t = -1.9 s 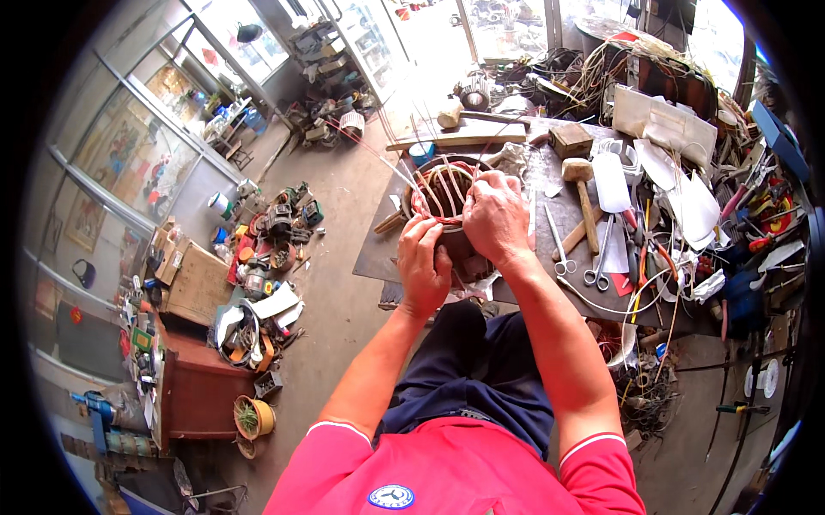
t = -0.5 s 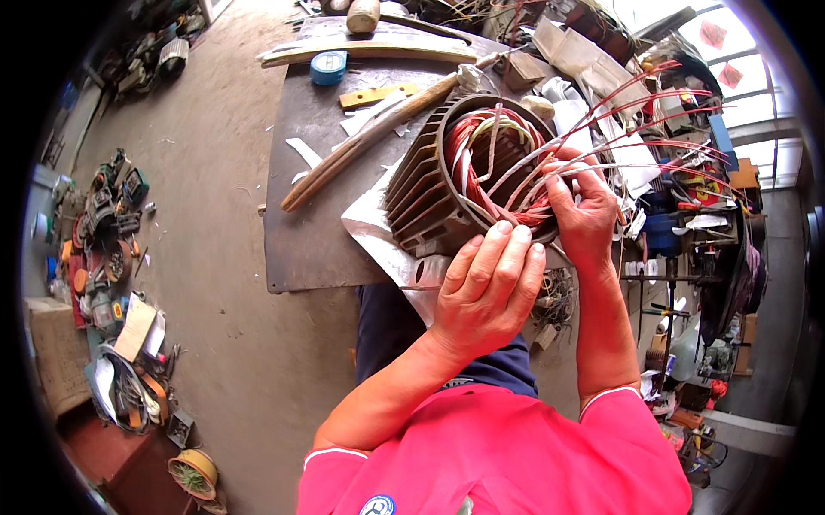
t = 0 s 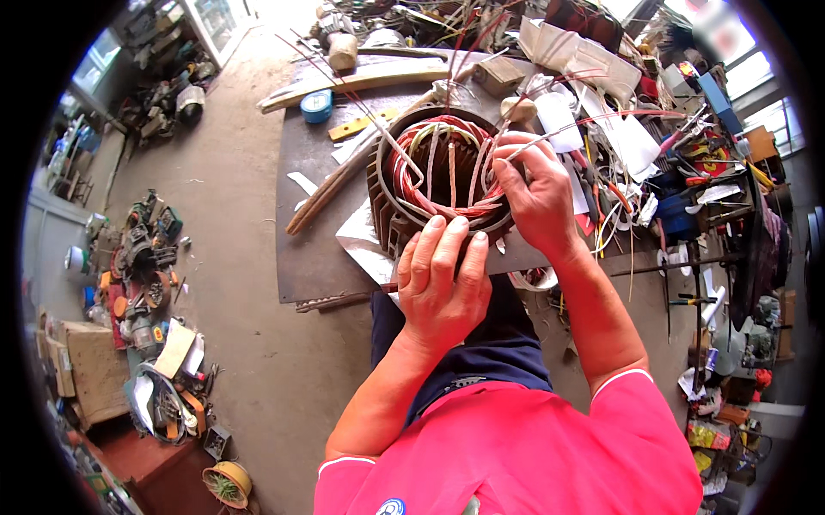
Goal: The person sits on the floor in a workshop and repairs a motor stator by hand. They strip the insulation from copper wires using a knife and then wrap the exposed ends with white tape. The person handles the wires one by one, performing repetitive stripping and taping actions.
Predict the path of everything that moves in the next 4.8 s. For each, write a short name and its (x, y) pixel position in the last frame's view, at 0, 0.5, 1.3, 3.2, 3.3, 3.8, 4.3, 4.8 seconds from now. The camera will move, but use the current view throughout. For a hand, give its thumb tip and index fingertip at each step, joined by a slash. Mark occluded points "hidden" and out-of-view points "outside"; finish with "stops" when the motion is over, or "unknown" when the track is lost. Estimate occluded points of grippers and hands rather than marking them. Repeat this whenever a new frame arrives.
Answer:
knife with red-brown handle: hidden (501, 215) (501, 215) (505, 291) (478, 352) (463, 288) (501, 294) (494, 288)
white-sleeved copper lead wire: (452, 174) (439, 151) (424, 242) (439, 253) (442, 257) (437, 264) (438, 256) (444, 248)
left hand: (470, 258)/(479, 235) (443, 134)/(406, 113) (451, 337)/(444, 315) (481, 367)/(477, 356) (476, 365)/(470, 357) (415, 381)/(457, 377) (477, 367)/(474, 362) (455, 375)/(453, 370)
right hand: (499, 165)/(501, 159) (508, 284)/(515, 270) (460, 304)/(456, 312) (502, 297)/(519, 290) (500, 334)/(515, 325) (475, 314)/(479, 301) (507, 302)/(520, 291) (519, 304)/(539, 295)

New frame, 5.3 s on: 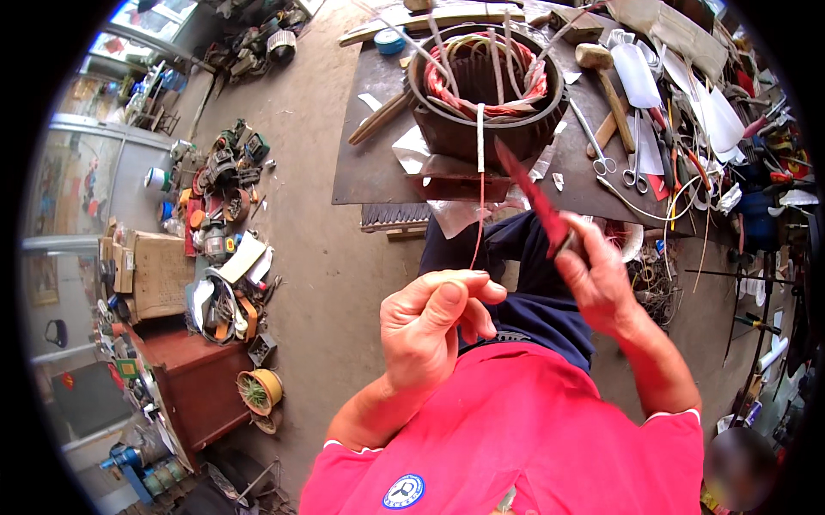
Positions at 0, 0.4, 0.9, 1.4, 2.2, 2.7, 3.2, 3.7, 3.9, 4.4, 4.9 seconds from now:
knife with red-brown handle: (541, 209) (480, 257) (489, 203) (515, 217) (530, 170) (527, 175) (500, 203) (444, 221) (447, 246) (494, 227) (501, 179)
white-sleeved copper lead wire: (482, 171) (490, 168) (497, 167) (485, 169) (490, 159) (488, 159) (447, 118) (454, 162) (461, 160) (474, 165) (475, 167)
left hand: (451, 288)/(482, 279) (450, 284)/(492, 279) (441, 287)/(482, 284) (505, 287)/(498, 272) (503, 287)/(491, 291) (518, 288)/(502, 289) (290, 187)/(343, 145) (385, 273)/(432, 270) (457, 286)/(462, 276) (475, 290)/(470, 276) (440, 287)/(472, 278)
right hand: (554, 257)/(560, 224) (489, 291)/(483, 248) (493, 236)/(498, 225) (519, 223)/(551, 221) (547, 193)/(582, 199) (549, 187)/(585, 185) (497, 255)/(483, 237) (469, 239)/(476, 236) (491, 234)/(497, 230) (531, 240)/(532, 217) (524, 203)/(524, 186)

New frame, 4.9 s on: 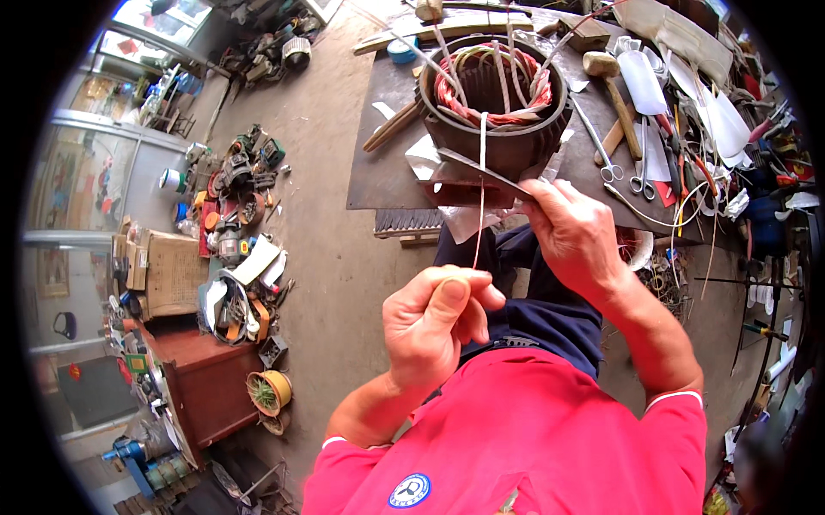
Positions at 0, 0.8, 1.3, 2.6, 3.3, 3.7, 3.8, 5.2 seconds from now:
knife with red-brown handle: (509, 185) (474, 223) (530, 184) (434, 187) (489, 234) (500, 232) (518, 166) (808, 315)
white-sleeved copper lead wire: (482, 174) (495, 172) (493, 176) (454, 139) (466, 175) (476, 181) (471, 175) (464, 166)
left hand: (448, 286)/(479, 280) (436, 278)/(485, 275) (512, 295)/(505, 287) (352, 229)/(408, 210) (482, 293)/(476, 282) (482, 297)/(479, 291) (477, 295)/(474, 291) (662, 317)/(675, 248)
right hand: (531, 209)/(531, 193) (495, 235)/(494, 248) (546, 201)/(565, 207) (437, 210)/(431, 196) (526, 245)/(526, 235) (551, 237)/(546, 225) (554, 199)/(555, 193) unknown

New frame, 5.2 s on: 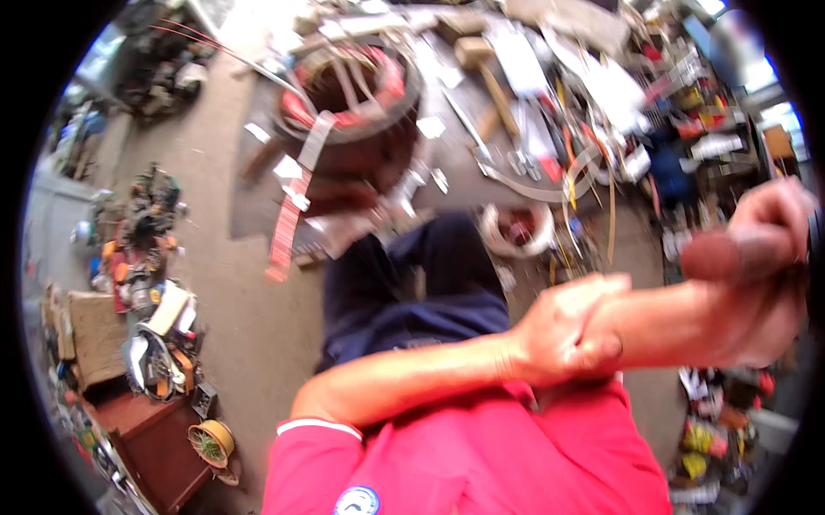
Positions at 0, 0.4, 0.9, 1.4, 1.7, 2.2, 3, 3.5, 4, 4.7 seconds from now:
knife with red-brown handle: (741, 254) (711, 209) (700, 199) (508, 191) (452, 221) (410, 189) (401, 242) (394, 223) (388, 189) (373, 263)
white-sleeved copper lead wire: (343, 77) (343, 77) (343, 77) (366, 112) (380, 179) (373, 176) (376, 189) (376, 187) (369, 184) (368, 180)
left hand: (558, 289)/(567, 218) (626, 322)/(613, 240) (448, 199)/(439, 159) (383, 137)/(389, 133) (410, 262)/(413, 250) (390, 284)/(393, 272) (392, 281)/(396, 286) (399, 285)/(398, 287) (388, 291)/(388, 284) (335, 290)/(371, 289)

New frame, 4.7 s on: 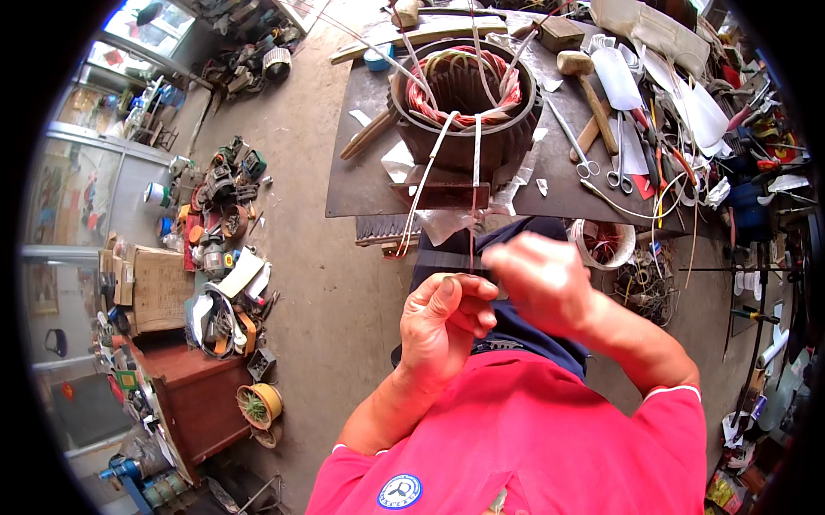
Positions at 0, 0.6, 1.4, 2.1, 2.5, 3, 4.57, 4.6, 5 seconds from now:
knife with red-brown handle: (474, 261) (490, 267) (487, 267) (497, 246) (520, 207) (515, 181) (481, 217) (480, 211) (451, 237)
white-sleeved copper lead wire: (476, 180) (489, 182) (486, 181) (478, 180) (487, 178) (493, 174) (438, 161) (440, 164) (452, 168)
left hand: (436, 284)/(471, 286) (495, 295)/(487, 285) (449, 283)/(491, 283) (448, 292)/(477, 287) (501, 297)/(500, 282) (508, 295)/(505, 283) (325, 228)/(377, 185) (338, 237)/(391, 199) (391, 283)/(447, 271)
right hand: (507, 254)/(503, 249) (533, 259)/(540, 249) (502, 287)/(488, 262) (506, 235)/(517, 238) (523, 228)/(551, 233) (536, 212)/(557, 217) (482, 251)/(468, 249) (480, 249)/(467, 244) (474, 236)/(477, 228)

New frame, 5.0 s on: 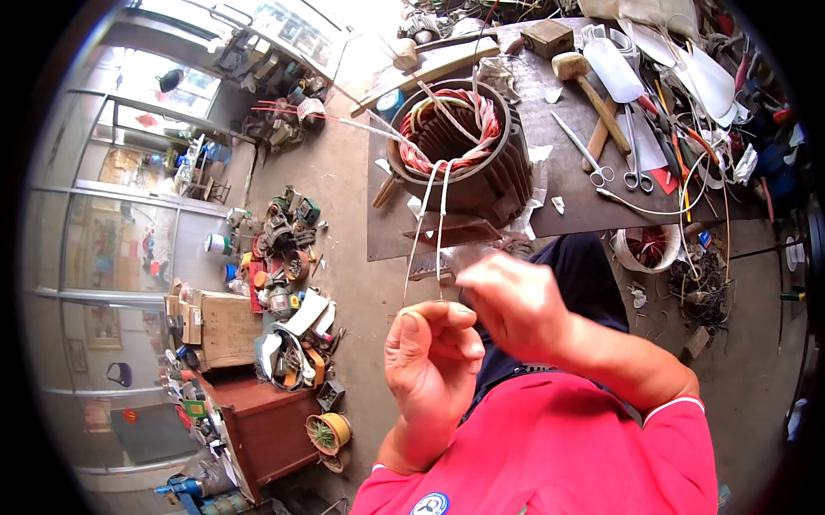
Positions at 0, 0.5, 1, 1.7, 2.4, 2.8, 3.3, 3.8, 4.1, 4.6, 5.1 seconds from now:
knife with red-brown handle: (454, 274) (471, 300) (495, 267) (473, 257) (518, 249) (514, 243) (484, 246) (543, 239) (535, 264) (550, 268) (524, 284)
white-sleeved copper lead wire: (421, 212) (421, 212) (421, 212) (421, 212) (421, 212) (421, 212) (421, 212) (421, 212) (364, 235) (384, 218) (404, 202)
white-sleeved copper lead wire: (442, 214) (455, 218) (465, 218) (479, 214) (490, 210) (489, 210) (409, 215) (432, 215) (430, 161) (420, 187) (411, 212)
white-sleeved copper lead wire: (428, 90) (428, 90) (428, 90) (428, 90) (428, 90) (428, 90) (428, 90) (428, 90) (428, 90) (477, 83) (487, 217)
left hand: (393, 320)/(438, 307) (457, 322)/(467, 321) (488, 318)/(477, 323) (427, 314)/(474, 314) (505, 322)/(498, 326) (514, 320)/(503, 324) (326, 280)/(358, 252) (419, 342)/(434, 298) (425, 195)/(432, 181) (457, 88)/(450, 84) (496, 334)/(501, 318)
right hand: (476, 270)/(475, 263) (502, 283)/(502, 278) (518, 280)/(517, 274) (488, 275)/(480, 280) (534, 265)/(554, 263) (536, 238)/(550, 236) (487, 287)/(479, 287) (537, 265)/(529, 265) (534, 285)/(524, 287) (549, 284)/(538, 286) (546, 296)/(541, 283)

